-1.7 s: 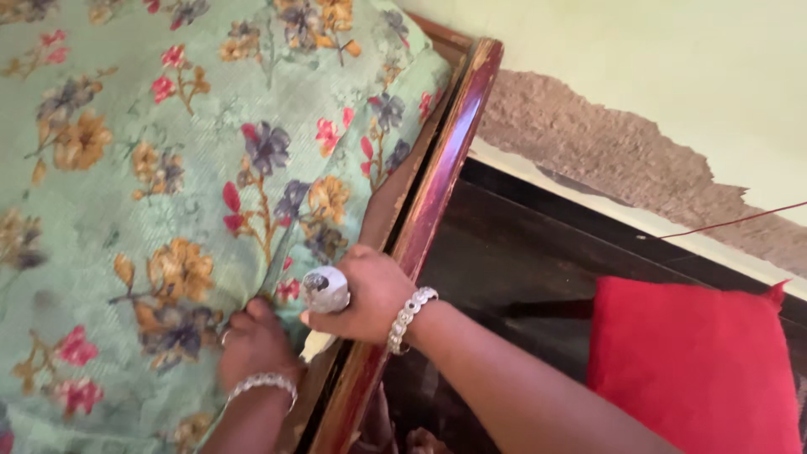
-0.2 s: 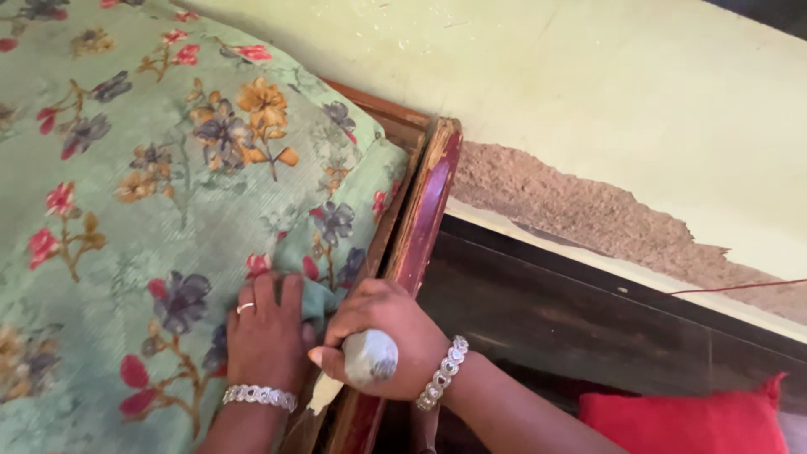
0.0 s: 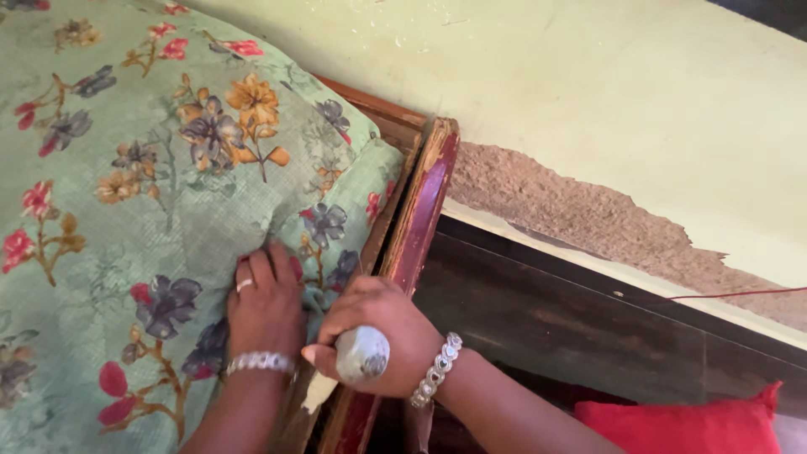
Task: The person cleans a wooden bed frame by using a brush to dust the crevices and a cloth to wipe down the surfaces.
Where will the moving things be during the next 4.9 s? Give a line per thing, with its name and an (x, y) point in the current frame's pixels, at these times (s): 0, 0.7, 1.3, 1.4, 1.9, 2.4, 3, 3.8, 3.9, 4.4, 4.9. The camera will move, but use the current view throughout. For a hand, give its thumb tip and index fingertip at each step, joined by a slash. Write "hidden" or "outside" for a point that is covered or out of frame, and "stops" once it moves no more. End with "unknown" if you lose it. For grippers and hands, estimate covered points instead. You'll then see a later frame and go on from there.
white-handled wide paint brush: (345, 363) (349, 377) (355, 258) (345, 255) (342, 255) (347, 247) (402, 250) (309, 283) (310, 279) (267, 342) outside
green mattress with orange and purple flowers: (132, 265) (131, 242) (148, 276) (142, 278) (150, 276) (131, 285) (158, 274) (149, 296) (152, 291) (106, 295) outside
left hand: (284, 287)/(270, 251) (315, 224)/(293, 207) (299, 261)/(295, 250) (267, 330)/(256, 315) (270, 409)/(273, 391) (278, 450)/(260, 436) (335, 436)/(308, 428) (335, 405)/(323, 374) (336, 399)/(327, 368) (333, 434)/(329, 378) outside
right hand: (313, 363)/(339, 361) (320, 365)/(340, 361) (330, 238)/(335, 243) (325, 240)/(326, 236) (322, 247)/(364, 191) (330, 227)/(371, 168) (369, 212)/(395, 155) (244, 236)/(293, 224) (253, 237)/(293, 235) (206, 299)/(218, 280) outside

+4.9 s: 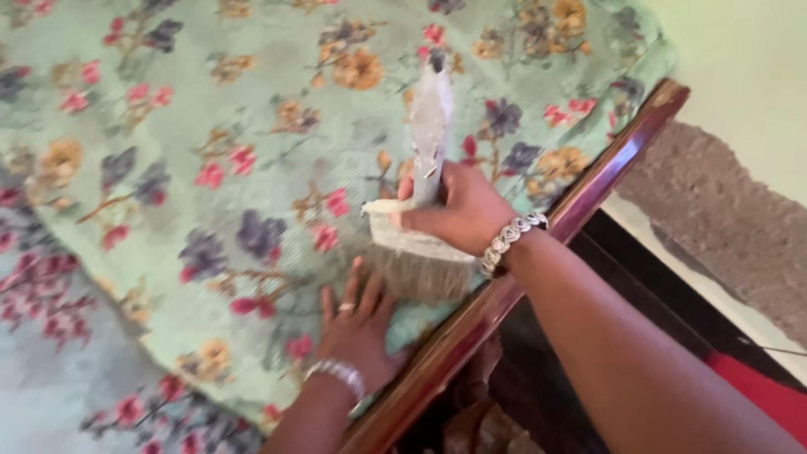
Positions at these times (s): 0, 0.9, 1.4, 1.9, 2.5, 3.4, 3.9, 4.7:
white-handled wide paint brush: (424, 199) (414, 229) (361, 308) (474, 260) (435, 368) (351, 397) (336, 399) (367, 391)
green mattress with orange and purple flowers: (290, 126) (305, 174) (324, 187) (329, 192) stops
mint mattress with pink blossom print: (63, 359) (63, 359) (63, 359) (196, 416) (196, 340) (112, 425) (132, 437) outside
left hand: (407, 354)/(390, 291) (405, 352)/(398, 288) (401, 366)/(376, 299) (361, 423)/(369, 340) (283, 385)/(285, 346) (263, 386)/(264, 383) (312, 374)/(300, 360) outside/(286, 401)
right hand: (403, 216)/(407, 190) (415, 273)/(419, 245) (397, 324)/(382, 286) (442, 296)/(455, 276) (403, 390)/(415, 358) (339, 414)/(354, 388) (331, 432)/(345, 386) (323, 403)/(350, 369)

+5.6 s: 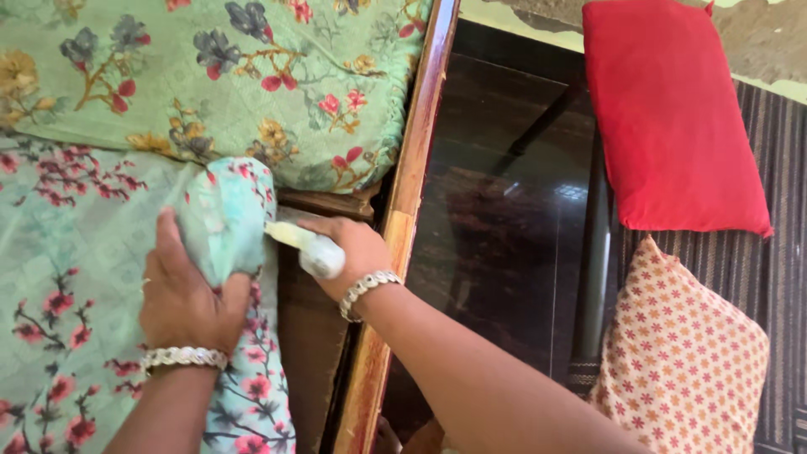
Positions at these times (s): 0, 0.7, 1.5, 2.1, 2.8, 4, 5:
white-handled wide paint brush: (309, 247) (295, 258) (271, 340) (337, 209) (282, 265) (302, 219) (301, 248)
mint mattress with pink blossom print: (107, 303) (103, 313) (117, 310) (119, 308) (125, 309) (128, 299) (132, 298)
left hand: (239, 273)/(158, 209) (251, 283)/(179, 228) (256, 261)/(188, 212) (256, 251)/(186, 213) (256, 249)/(187, 216) (264, 246)/(197, 219) (262, 247)/(195, 219)
right hand: (303, 255)/(297, 224) (296, 265)/(299, 234) (270, 355)/(301, 302) (317, 223)/(346, 178) (291, 289)/(293, 270) (294, 242)/(303, 221) (294, 282)/(318, 267)

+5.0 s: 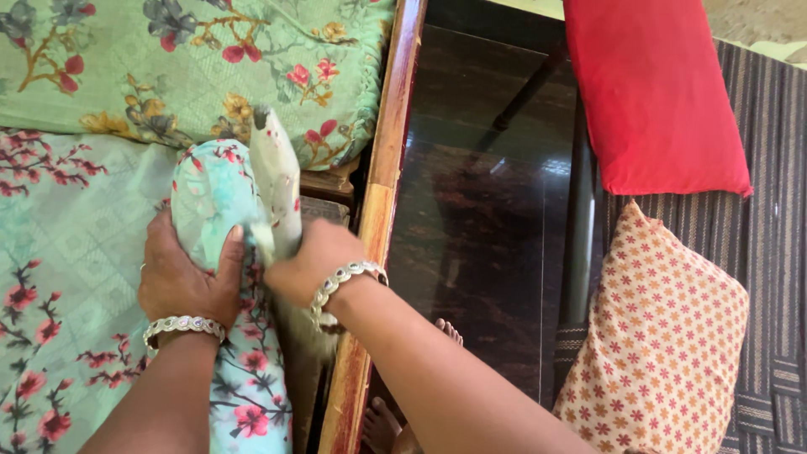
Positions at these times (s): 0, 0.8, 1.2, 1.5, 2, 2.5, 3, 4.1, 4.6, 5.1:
white-handled wide paint brush: (282, 233) (257, 279) (256, 289) (251, 284) (280, 245) (297, 271) (186, 375) (277, 351) (264, 383) (264, 360)
mint mattress with pink blossom print: (101, 290) (89, 292) (109, 293) (97, 299) (58, 369) (37, 367) outside outside (12, 374) (17, 383)
left hand: (241, 233)/(167, 204) (245, 232)/(165, 199) (249, 233)/(172, 196) (249, 225)/(171, 197) (264, 287)/(162, 273) (290, 363)/(219, 333) (103, 358)/(71, 321) (176, 350)/(140, 285) (192, 340)/(162, 296) (198, 339)/(162, 301)
right hand: (275, 269)/(302, 253) (262, 314)/(289, 288) (258, 318)/(285, 293) (251, 314)/(274, 299) (268, 277)/(290, 268) (287, 296)/(302, 286) (177, 419)/(213, 389) (246, 390)/(280, 361) (245, 428)/(272, 394) (226, 389)/(265, 372)

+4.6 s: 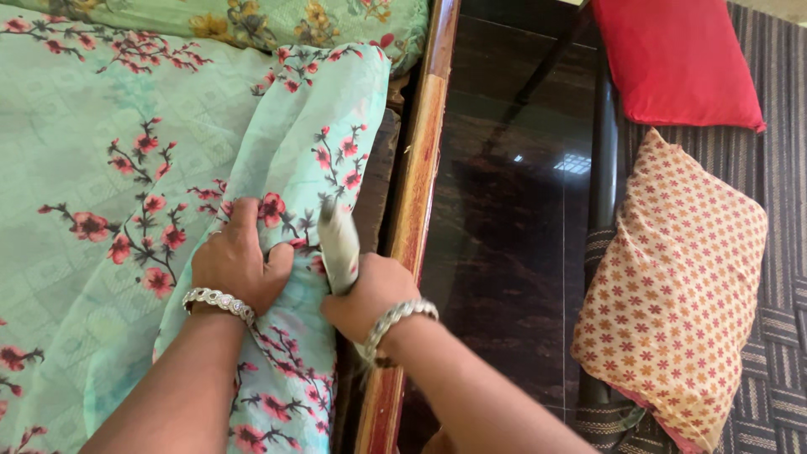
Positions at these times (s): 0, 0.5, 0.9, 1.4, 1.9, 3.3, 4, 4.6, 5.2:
white-handled wide paint brush: (343, 271) (343, 253) (369, 223) (350, 229) (383, 234) (307, 314) (300, 332) (276, 325) (253, 378)
mint mattress with pink blossom print: (145, 250) (145, 260) (143, 260) (181, 256) (175, 244) (162, 213) (156, 209) (132, 235) (124, 270)
left hand: (277, 244)/(254, 206) (280, 246)/(252, 212) (283, 240)/(253, 209) (309, 295)/(241, 266) (212, 324)/(176, 279) (174, 232)/(145, 209) (162, 233)/(120, 202) (157, 231)/(128, 214) (151, 220)/(128, 208)
right hand: (330, 301)/(346, 285) (315, 269)/(340, 268) (343, 253)/(368, 232) (324, 254)/(341, 249) (343, 245)/(356, 242) (320, 312)/(305, 290) (303, 338)/(276, 311) (270, 328)/(253, 296) (236, 394)/(240, 357)

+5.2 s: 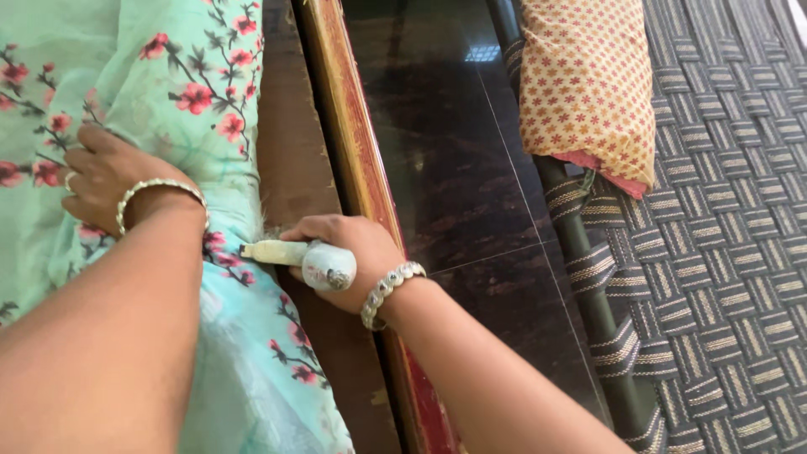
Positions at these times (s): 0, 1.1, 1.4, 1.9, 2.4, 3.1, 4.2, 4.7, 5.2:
white-handled wide paint brush: (306, 259) (289, 308) (263, 271) (296, 306) (288, 224) (295, 247) (276, 270) (318, 295) (311, 280)
mint mattress with pink blossom print: (107, 214) (166, 284) (175, 276) (175, 277) (180, 289) (46, 381) outside outside outside
left hand: (122, 156)/(91, 144) (131, 142)/(83, 123) (135, 142)/(86, 126) (134, 141)/(84, 119) (147, 140)/(89, 106) (318, 401)/(206, 346) (216, 217)/(236, 191) (303, 321)/(260, 269) outside
right hand: (295, 274)/(287, 243) (265, 349)/(286, 326) (267, 290)/(261, 246) (289, 360)/(309, 338) (266, 271)/(294, 244) (265, 284)/(285, 259) (258, 300)/(271, 268) (289, 295)/(282, 264) (278, 301)/(284, 252)

